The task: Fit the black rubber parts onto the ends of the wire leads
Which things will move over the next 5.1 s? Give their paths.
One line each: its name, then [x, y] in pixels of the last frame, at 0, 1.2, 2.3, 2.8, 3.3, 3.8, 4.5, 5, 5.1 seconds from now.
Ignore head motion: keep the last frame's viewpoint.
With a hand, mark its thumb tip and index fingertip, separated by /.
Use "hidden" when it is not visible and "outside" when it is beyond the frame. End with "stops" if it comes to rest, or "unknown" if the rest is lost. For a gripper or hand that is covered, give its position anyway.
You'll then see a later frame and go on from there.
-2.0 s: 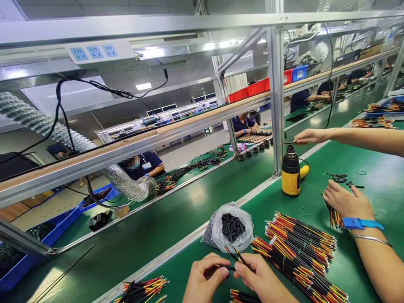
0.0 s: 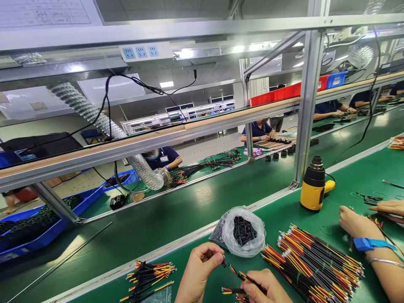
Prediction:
small bunch of black wire leads with red and yellow ends: [251, 283] [251, 283] [250, 301] outside outside [251, 302] [251, 298] [248, 266] [248, 267]
left hand: [224, 254]/[222, 254] [233, 269]/[232, 271] outside/[259, 301] outside outside outside/[256, 301] [253, 302]/[252, 297] [230, 266]/[226, 262] [231, 266]/[228, 262]
right hand: [241, 281]/[254, 300] [242, 281]/outside outside unknown

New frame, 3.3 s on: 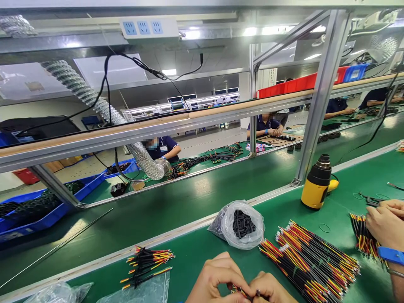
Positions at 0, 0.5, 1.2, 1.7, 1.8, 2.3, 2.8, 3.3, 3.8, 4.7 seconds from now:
small bunch of black wire leads with red and yellow ends: [247, 294] [248, 293] [249, 288] [246, 258] [246, 259] [246, 259] [245, 257] [244, 261] [242, 264] [247, 255]
left hand: outside/[259, 296] [254, 301]/[253, 292] [251, 293]/[250, 288] [229, 258]/[226, 253] [231, 258]/[227, 253] [230, 258]/[231, 257] [235, 259]/[241, 260] [246, 265]/[240, 250] [249, 271]/[248, 265] [241, 256]/[240, 242]
right hand: [253, 302]/outside [247, 295]/[236, 281] [244, 290]/[239, 288] [252, 263]/[241, 254] [256, 264]/[242, 253] [257, 263]/[243, 253] [252, 262]/[243, 254] [252, 263]/[240, 256] [250, 268]/[240, 261] [243, 256]/[245, 274]

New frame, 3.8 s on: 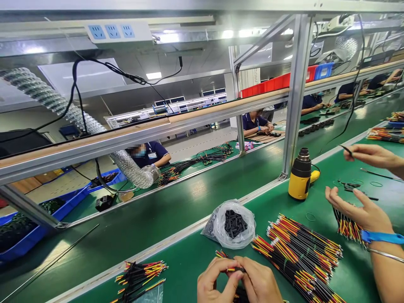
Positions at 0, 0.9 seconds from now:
small bunch of black wire leads with red and yellow ends: [234, 266] [239, 255]
left hand: [240, 272]/[239, 265] [233, 258]/[232, 243]
right hand: [243, 268]/[232, 262] [235, 257]/[239, 275]

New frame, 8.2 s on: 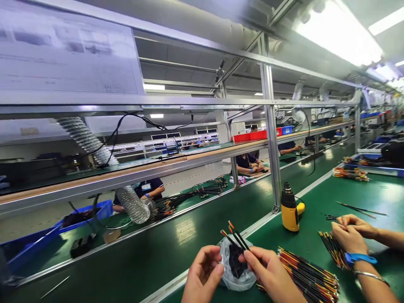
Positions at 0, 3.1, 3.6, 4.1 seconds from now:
small bunch of black wire leads with red and yellow ends: [241, 244] [200, 299] [210, 297] [210, 297]
right hand: [243, 249]/[240, 265] outside/[204, 297] outside outside

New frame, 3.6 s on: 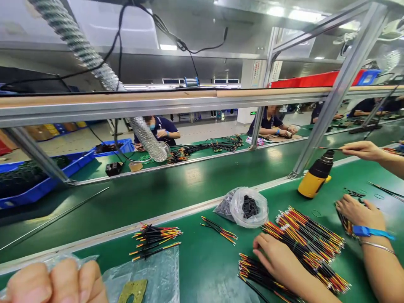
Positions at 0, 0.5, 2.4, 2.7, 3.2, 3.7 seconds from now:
small bunch of black wire leads with red and yellow ends: hidden hidden [303, 253] [274, 243] [254, 238] [269, 226]
right hand: [258, 251]/[254, 250] [264, 271]/[265, 274] [311, 265]/[297, 258] [281, 241]/[271, 258] [263, 227]/[258, 245] [388, 189]/[385, 214]

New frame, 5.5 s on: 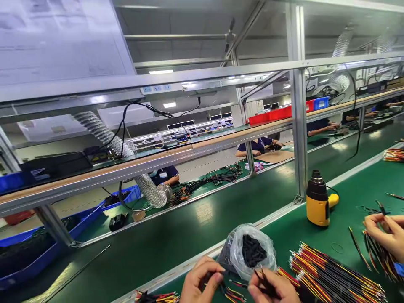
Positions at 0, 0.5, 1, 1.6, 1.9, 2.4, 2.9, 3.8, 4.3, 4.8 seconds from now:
small bunch of black wire leads with red and yellow ends: hidden [267, 293] [260, 299] [259, 302] outside outside outside [266, 292] stops
small black rubber sleeve: [223, 274] [225, 279] [227, 284] [235, 284] [236, 285] [240, 283] [246, 287] hidden hidden hidden
left hand: [223, 273]/[225, 275] [224, 275]/[228, 281] [222, 280]/[229, 284] [235, 280]/[237, 287] [235, 283]/[236, 287] [239, 279]/[239, 279] [245, 284]/[244, 284] [251, 294]/[250, 291] [251, 294]/[249, 292] [246, 288]/[241, 272]

